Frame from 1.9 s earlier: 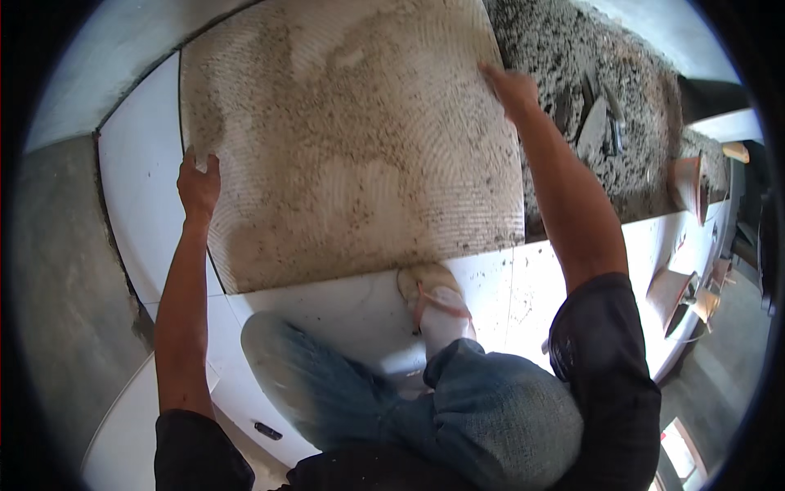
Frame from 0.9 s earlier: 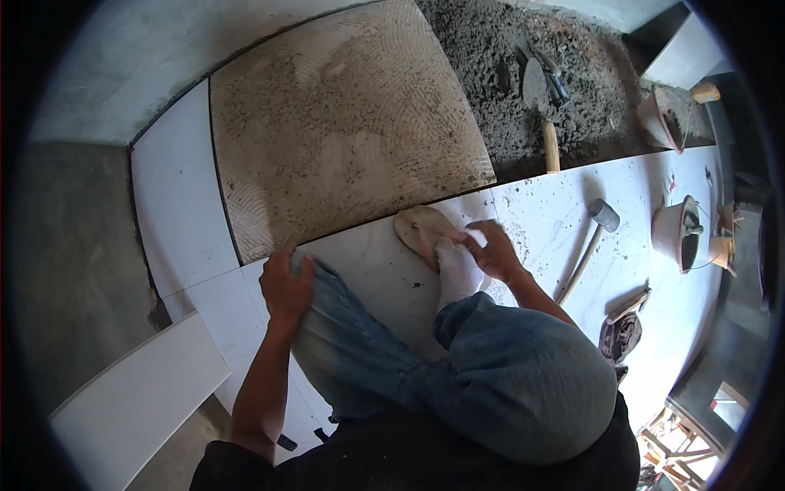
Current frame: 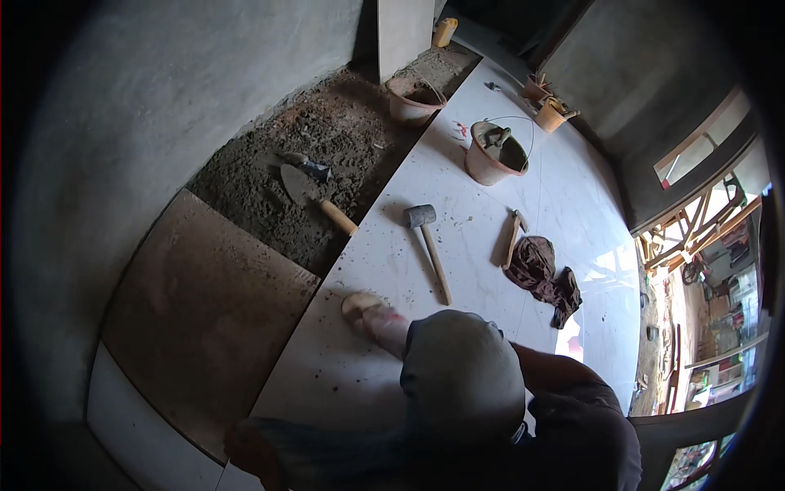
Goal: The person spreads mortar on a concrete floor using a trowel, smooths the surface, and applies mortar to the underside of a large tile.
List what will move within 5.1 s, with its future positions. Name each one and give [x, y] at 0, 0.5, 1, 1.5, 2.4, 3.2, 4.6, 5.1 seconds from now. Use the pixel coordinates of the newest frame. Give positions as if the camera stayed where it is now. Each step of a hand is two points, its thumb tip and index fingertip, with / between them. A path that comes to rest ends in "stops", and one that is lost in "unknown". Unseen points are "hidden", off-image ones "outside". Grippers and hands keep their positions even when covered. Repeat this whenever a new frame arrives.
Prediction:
pointed trowel with wooden handle: [315, 200] [315, 200] [315, 200] [296, 211] [322, 226] [337, 225] [297, 246] [300, 251]
bucket of wet mortar: [495, 152] [495, 152] [486, 162] [443, 187] stops
putty knife with green handle: [495, 137] [495, 137] [495, 137] [495, 137] [480, 202] [490, 237] [321, 205] [286, 141]
flat rectangular finishing trowel: [304, 164] [304, 164] [304, 164] [304, 164] [304, 164] [304, 164] [304, 164] [275, 165]
left hand: [243, 430]/[231, 429] [247, 434]/[228, 432] [326, 289]/[315, 287] [319, 218]/[311, 234] [337, 256]/[330, 259] [350, 251]/[343, 254] [311, 274]/[308, 279] [316, 289]/[307, 294]
right hand: [430, 362]/[426, 360] [506, 173]/[516, 180] [502, 183]/[498, 184] [493, 206]/[498, 210] [483, 191]/[489, 188] [512, 241]/[505, 235] [333, 219]/[335, 210] [285, 161]/[306, 157]

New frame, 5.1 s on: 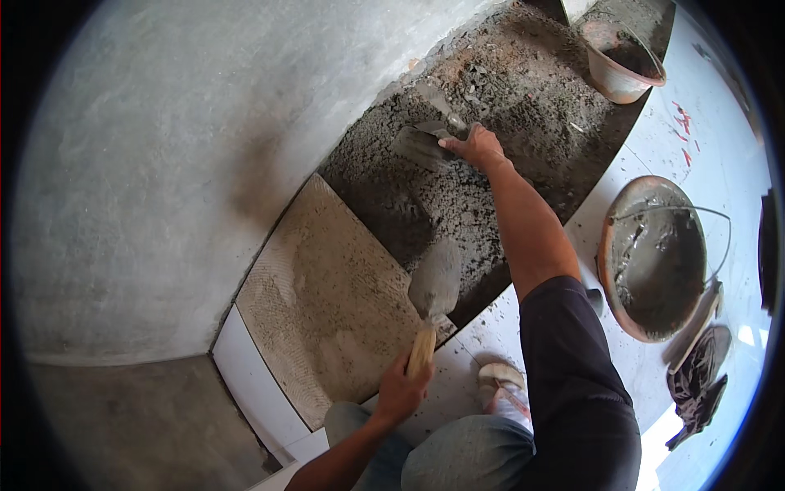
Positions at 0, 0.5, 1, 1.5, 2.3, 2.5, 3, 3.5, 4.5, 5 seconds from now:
pointed trowel with wooden handle: [432, 304] [438, 294] [445, 253] [440, 228] [433, 263] [427, 254] [428, 255] [445, 259] [454, 210] [450, 222]
putty knife with green handle: [444, 110] [485, 61] [501, 140] [469, 255] [470, 210] [451, 251] [480, 201] [486, 206] [508, 225] [482, 211]
flat rectangular finishing trowel: [429, 145] [472, 87] [549, 97] stops
left hand: [432, 366]/[426, 357] [436, 359]/[430, 349] [445, 316]/[439, 309] [433, 286]/[422, 269] [424, 313]/[416, 299] [424, 309]/[416, 295] [417, 312]/[411, 300] [421, 317]/[415, 309] [438, 273]/[424, 243] [425, 283]/[417, 248]
right hand: [441, 144]/[475, 132] [489, 96]/[515, 88] [498, 159]/[515, 163] [483, 287]/[489, 263] [479, 233]/[482, 223] [465, 269]/[470, 259] [491, 228]/[495, 217] [485, 246]/[487, 244] [530, 261]/[532, 235] [511, 222]/[513, 210]

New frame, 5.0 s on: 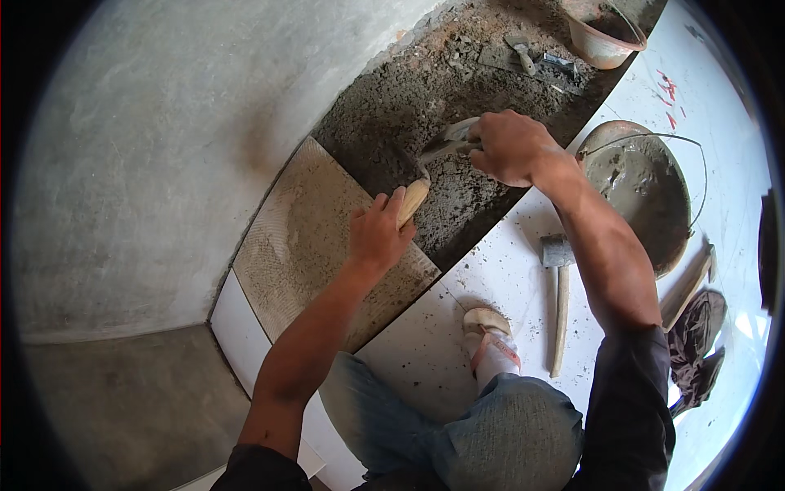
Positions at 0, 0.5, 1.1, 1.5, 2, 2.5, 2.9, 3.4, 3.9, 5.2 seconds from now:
pointed trowel with wooden handle: [429, 166] [428, 165] [413, 180] [412, 184] [409, 182] [403, 181] [425, 178] [384, 196] [402, 228] [389, 226]
putty knife with green handle: [454, 147] [473, 135] [441, 132] [444, 133] [453, 153] [463, 202] [444, 165] [458, 162] [451, 177] [431, 240]
left hand: [407, 223]/[398, 190] [409, 226]/[398, 196] [397, 237]/[385, 207] [394, 243]/[384, 213] [397, 235]/[383, 207] [395, 246]/[381, 216] [408, 242]/[394, 217] [376, 256]/[358, 242] [385, 285]/[370, 269] [392, 290]/[374, 276]
right hand: [480, 154]/[483, 147] [485, 147]/[492, 140] [471, 144]/[480, 144] [472, 130]/[477, 123] [485, 160]/[500, 156] [485, 209]/[490, 198] [464, 175]/[475, 166] [476, 195]/[485, 192] [474, 209]/[479, 204] [452, 256]/[466, 253]

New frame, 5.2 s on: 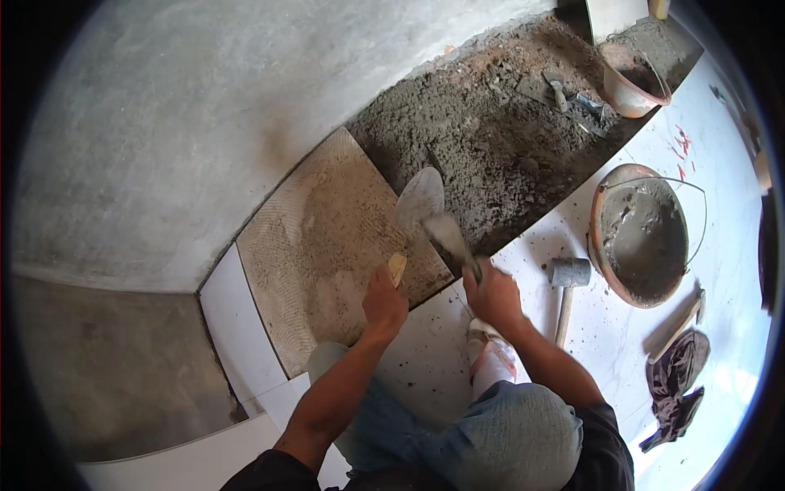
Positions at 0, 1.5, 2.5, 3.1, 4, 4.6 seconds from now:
pointed trowel with wooden handle: [412, 225] [438, 258] [423, 264] [430, 283] [425, 275] [432, 258]
putty knife with green handle: [454, 243] [514, 189] [703, 311] [686, 359] hidden hidden
left hand: [404, 287]/[389, 270] [481, 328]/[473, 325] [455, 316]/[449, 319] [458, 340]/[447, 332] [442, 307]/[431, 305] [454, 324]/[455, 314]
right hand: [471, 261]/[484, 261] [524, 209]/[529, 211] [713, 333]/[697, 338] [686, 367]/[681, 380] unknown

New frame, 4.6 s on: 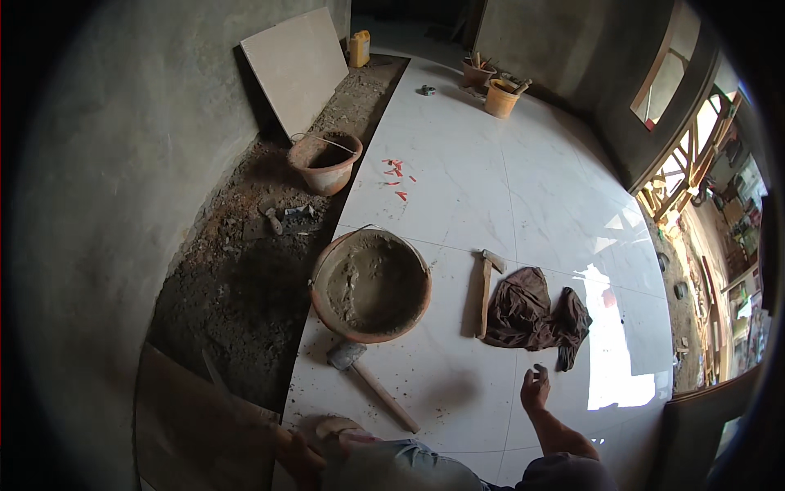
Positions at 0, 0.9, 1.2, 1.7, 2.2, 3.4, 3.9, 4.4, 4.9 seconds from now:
pointed trowel with wooden handle: [251, 411] [423, 303] [405, 258] [393, 269] [404, 254] [395, 301] [412, 261] [412, 287] [395, 285]
rubber mallet with wooden handle: [367, 379] [367, 379] [367, 379] [367, 379] [367, 379] [367, 379] [366, 376] [421, 395] [407, 399]
left hand: [305, 443]/[299, 437] [370, 380]/[360, 369] [322, 285]/[300, 277] [322, 281]/[325, 285] [325, 301]/[331, 306] [343, 319]/[341, 318] [390, 382]/[368, 389] [451, 422]/[443, 427] [315, 296]/[316, 300]
right hand: [530, 373]/[534, 368] [459, 346]/[457, 342] [445, 279]/[446, 264] [416, 287]/[425, 277] [441, 275]/[441, 261] [413, 305]/[424, 304] [446, 284]/[448, 272] [424, 295]/[439, 282] [437, 311]/[432, 294]

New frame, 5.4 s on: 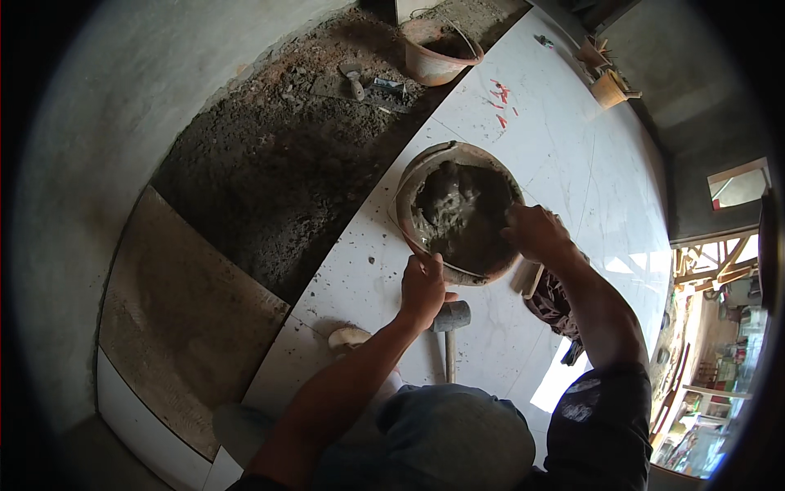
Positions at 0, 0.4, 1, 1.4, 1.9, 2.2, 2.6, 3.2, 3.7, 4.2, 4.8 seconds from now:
pointed trowel with wooden handle: [494, 215] [479, 226] [516, 189] [505, 204] [478, 227] [511, 196] [465, 208] [498, 187] [454, 227] [489, 206] [469, 231]
bucket of wet mortar: [460, 212] [461, 213] [461, 214] [460, 215] [453, 216] [455, 214] [447, 214] [448, 217] [443, 211] stops
left hand: [440, 252]/[436, 259] [439, 252]/[437, 259] [406, 220]/[407, 226] [423, 246]/[420, 252] [425, 277]/[414, 273] [399, 208]/[397, 210] [426, 261]/[420, 257] [393, 223]/[393, 230] [413, 256]/[409, 258] [392, 220]/[395, 218] [400, 255]/[396, 246]
right hand: [507, 228]/[515, 221] [501, 259]/[504, 246] [544, 225]/[548, 215] [522, 233]/[529, 221] [517, 268]/[515, 248] [533, 237]/[536, 217] [495, 243]/[499, 232] [525, 227]/[528, 215] [490, 265]/[491, 248] [503, 226]/[512, 217] [511, 264]/[508, 243]

